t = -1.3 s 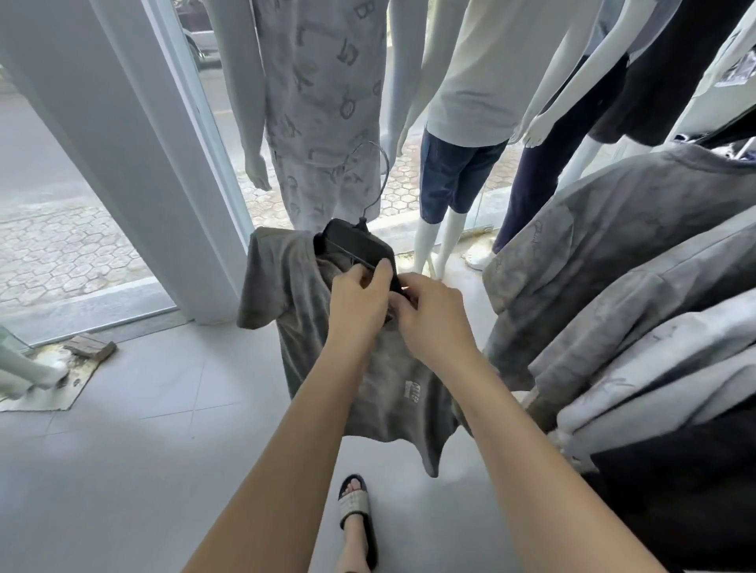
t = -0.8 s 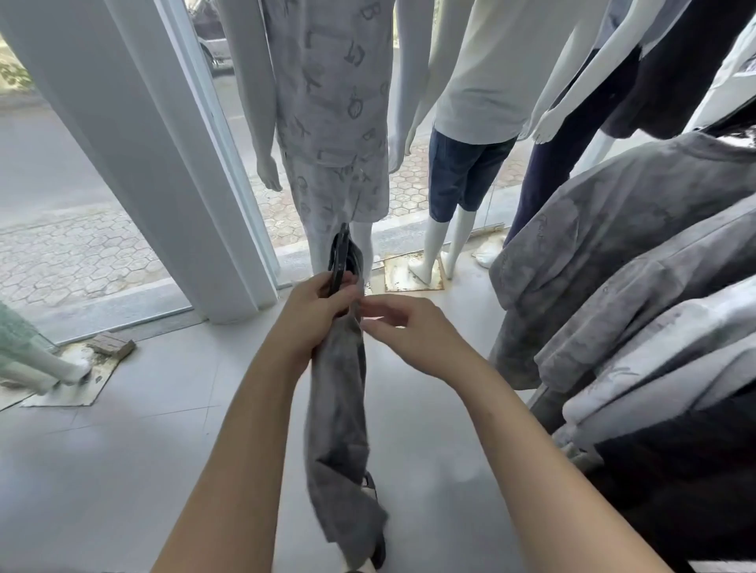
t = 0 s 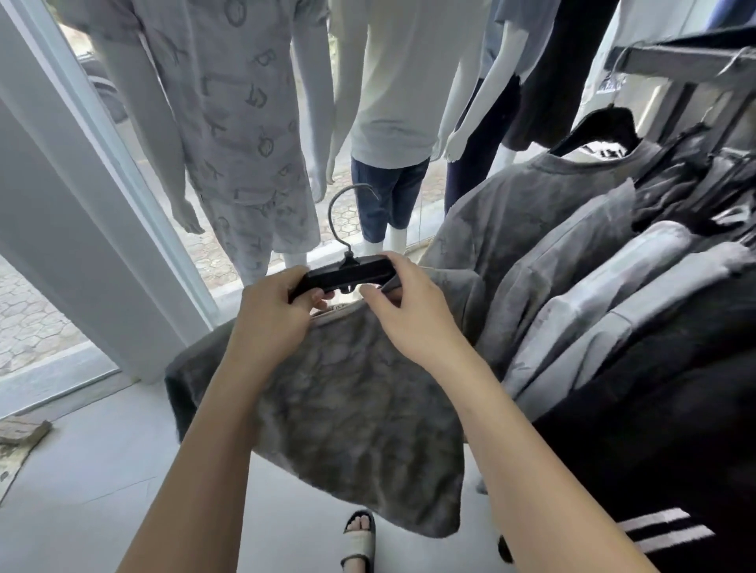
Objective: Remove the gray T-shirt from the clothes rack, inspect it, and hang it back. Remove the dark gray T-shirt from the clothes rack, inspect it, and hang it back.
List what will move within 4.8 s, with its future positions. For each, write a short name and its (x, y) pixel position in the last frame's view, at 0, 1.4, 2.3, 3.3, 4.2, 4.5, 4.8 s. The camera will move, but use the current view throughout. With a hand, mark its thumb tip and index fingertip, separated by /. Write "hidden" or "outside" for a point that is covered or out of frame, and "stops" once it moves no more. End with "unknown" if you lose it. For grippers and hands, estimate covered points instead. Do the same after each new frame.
gray T-shirt on hanger: (354, 402) (534, 213) (512, 191) stops
dark gray T-shirt with white tag: (555, 272) (555, 272) (541, 281) (532, 306) (380, 378) (341, 405) (324, 405)
pale gray printed T-shirt: (591, 301) (591, 301) (636, 329) (634, 348) (572, 306) stops
light gray T-shirt: (626, 325) (626, 325) (694, 360) (685, 382) (558, 380) stops
left hand: (313, 291)/(333, 285) (591, 163)/(594, 160) (579, 207)/(596, 183) (591, 258)/(595, 246) (327, 299)/(340, 266) (255, 326)/(257, 290) (214, 324)/(198, 292)
right hand: (363, 285)/(370, 257) (599, 160)/(642, 124) (719, 183)/outside (694, 203)/outside (437, 259)/(438, 253) (370, 287)/(369, 282) (338, 284)/(337, 281)

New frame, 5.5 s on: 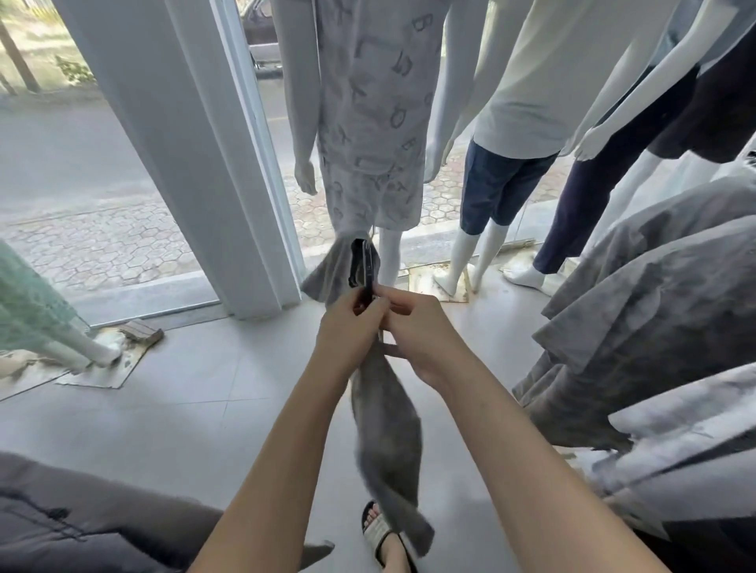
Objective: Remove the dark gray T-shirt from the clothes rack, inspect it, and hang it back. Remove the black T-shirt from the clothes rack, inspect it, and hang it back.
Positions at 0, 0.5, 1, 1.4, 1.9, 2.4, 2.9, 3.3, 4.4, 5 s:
dark gray T-shirt with white tag: (380, 402) (388, 405) (432, 383) (497, 375) (644, 322) outside outside outside stops
pale gray printed T-shirt: (685, 402) (685, 402) (685, 402) (685, 402) (685, 402) (685, 402) (685, 402) outside outside outside
light gray T-shirt: (691, 455) (691, 455) (691, 455) (691, 455) (691, 455) (691, 455) (691, 455) outside outside outside
left hand: (387, 298)/(391, 292) (363, 316)/(374, 318) (408, 286)/(401, 306) (503, 265)/(485, 294) (722, 180)/(666, 221) outside outside outside outside outside
right hand: (375, 315)/(359, 286) (430, 288)/(436, 267) (480, 297)/(487, 304) (588, 279)/(590, 269) outside outside outside outside outside outside

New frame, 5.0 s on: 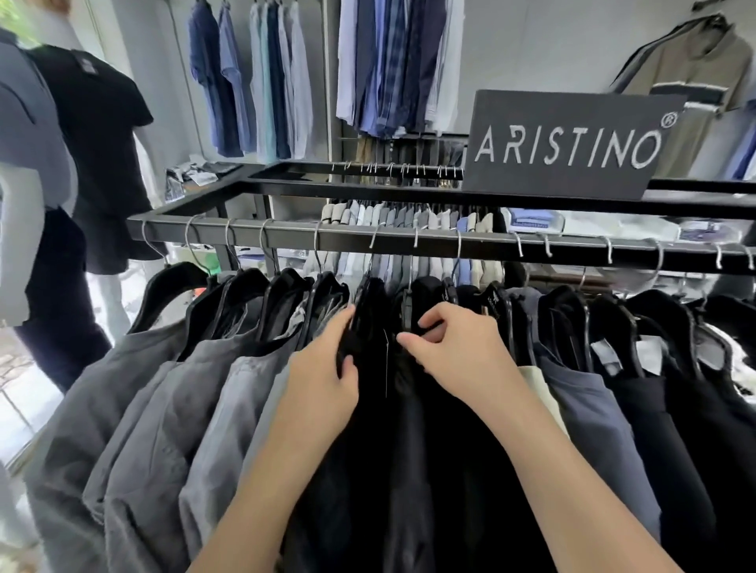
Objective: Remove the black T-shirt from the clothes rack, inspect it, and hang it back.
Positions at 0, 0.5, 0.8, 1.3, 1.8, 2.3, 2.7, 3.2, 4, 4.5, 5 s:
plain black T-shirt: (343, 461) (335, 452) (339, 526) outside outside outside outside hidden outside outside outside
black T-shirt with RELOAD lettering: (408, 449) (412, 486) (412, 486) (412, 486) hidden hidden hidden hidden hidden hidden hidden
black T-shirt with white stripes: (467, 473) (463, 471) (481, 493) outside stops
left hand: (348, 353)/(356, 297) (352, 322)/(360, 278) (349, 399)/(353, 345) outside/(273, 564) unknown
right hand: (401, 333)/(418, 329) (429, 331)/(420, 335) (435, 332)/(424, 333) (340, 480)/(317, 448) outside outside outside unknown

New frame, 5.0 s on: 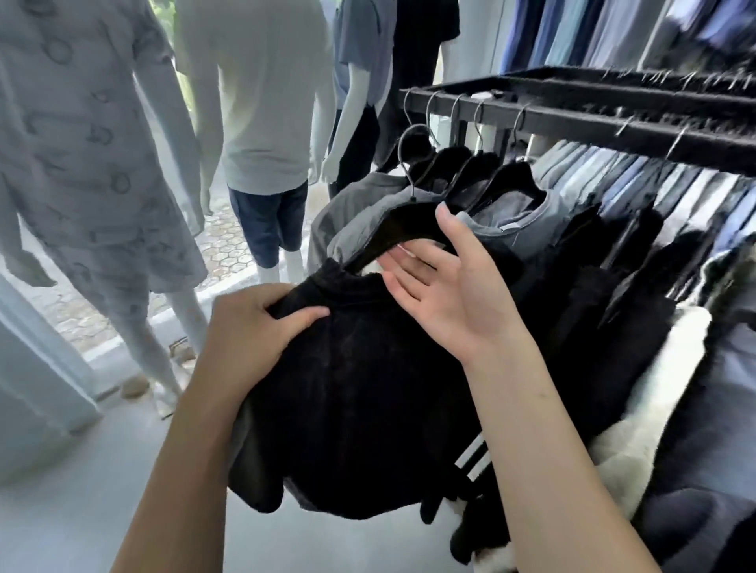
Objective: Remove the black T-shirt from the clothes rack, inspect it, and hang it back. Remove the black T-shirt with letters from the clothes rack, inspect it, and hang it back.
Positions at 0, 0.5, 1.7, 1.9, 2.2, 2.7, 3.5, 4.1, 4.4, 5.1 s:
plain black T-shirt: (343, 396) (430, 301) (397, 249) stops
black T-shirt with RELOAD lettering: hidden hidden (448, 311) (456, 307) (506, 356) (496, 346) (496, 373) (374, 462) (307, 504) (177, 561)
black T-shirt with white stripes: (543, 354) (543, 354) (573, 389) (574, 386) (600, 406) (572, 375) (581, 422) (587, 334) stops
left hand: (328, 305)/(317, 306) (468, 227)/(458, 232) (481, 246)/(507, 216) (485, 251)/(511, 220) (560, 340)/(565, 252) (539, 286)/(544, 275) (507, 318)/(523, 304) (321, 395)/(351, 365) (194, 397)/(208, 369) (117, 495)/(126, 468)
right hand: (437, 210)/(392, 241) (562, 123)/(547, 165) (627, 264)/(640, 243) (631, 264)/(643, 244) (625, 267)/(643, 246) (604, 264)/(633, 249) (583, 300)/(603, 253) (425, 333)/(433, 315) (346, 360)/(357, 342) (191, 398)/(216, 403)

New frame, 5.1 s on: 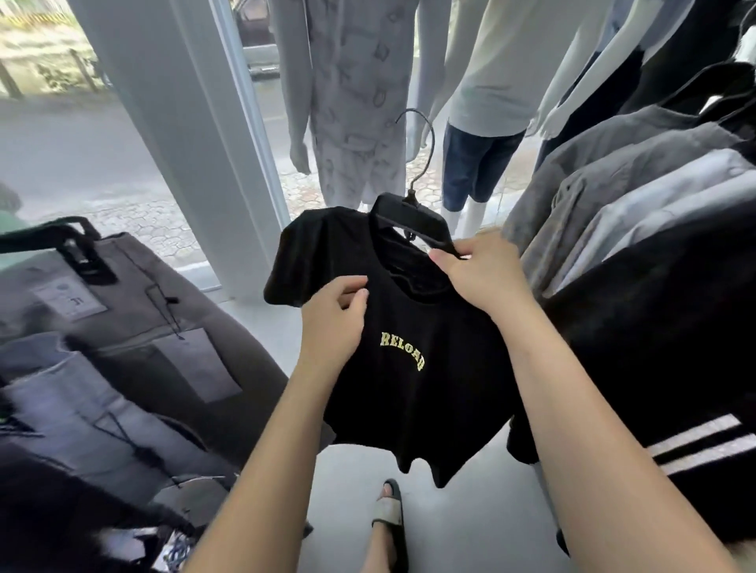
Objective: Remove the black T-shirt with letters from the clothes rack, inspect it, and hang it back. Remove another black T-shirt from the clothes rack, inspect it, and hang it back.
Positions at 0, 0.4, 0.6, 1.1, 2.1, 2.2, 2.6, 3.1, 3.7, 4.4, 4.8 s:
plain black T-shirt: (650, 278) (650, 278) (650, 278) (650, 278) (650, 278) (650, 278) outside outside (702, 214) stops
black T-shirt with RELOAD lettering: (396, 348) (374, 372) (366, 373) (350, 382) (557, 367) (575, 358) (533, 321) (497, 320) (622, 306) (726, 305) outside
black T-shirt with white stripes: (697, 408) (697, 408) (697, 408) (697, 408) (697, 408) (697, 408) (697, 408) (697, 408) (697, 408) (697, 408) outside
left hand: (366, 292)/(373, 279) (384, 303)/(381, 271) (376, 322)/(368, 284) (335, 336)/(370, 301) (524, 252)/(545, 241) (545, 230)/(565, 220) (508, 203)/(553, 183) (478, 204)/(502, 193) (649, 159)/(646, 149) outside outside
right hand: (433, 247)/(441, 264) (381, 268)/(364, 276) (377, 265)/(360, 278) (423, 259)/(404, 220) (666, 243)/(682, 241) (695, 225)/(708, 218) outside (679, 211)/(664, 226) outside outside outside

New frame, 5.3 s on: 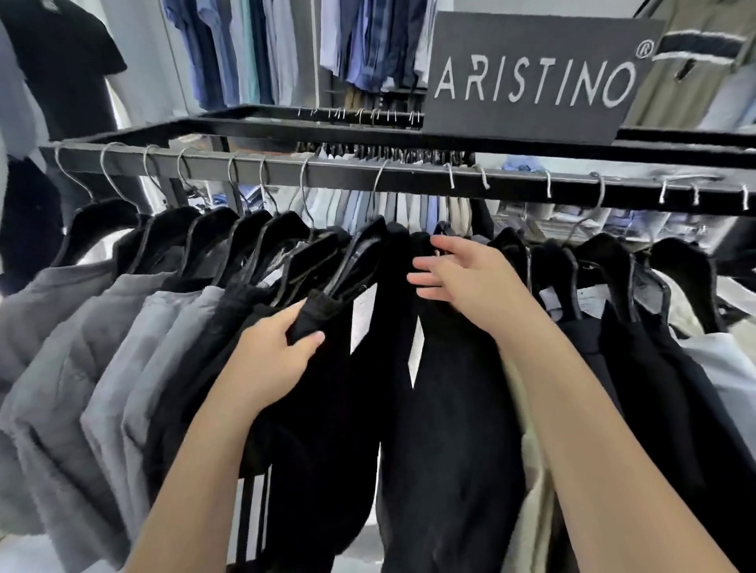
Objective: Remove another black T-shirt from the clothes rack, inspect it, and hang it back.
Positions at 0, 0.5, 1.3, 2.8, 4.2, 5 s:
black T-shirt with white stripes: (325, 413) (393, 435) (399, 406) outside outside (370, 405)
left hand: (320, 332)/(320, 297) (418, 342)/(412, 315) (344, 331)/(357, 315) outside unknown
right hand: (432, 263)/(432, 238) (374, 271)/(395, 272) (404, 262)/(406, 290) (316, 529)/(292, 504) outside (438, 283)/(428, 253)

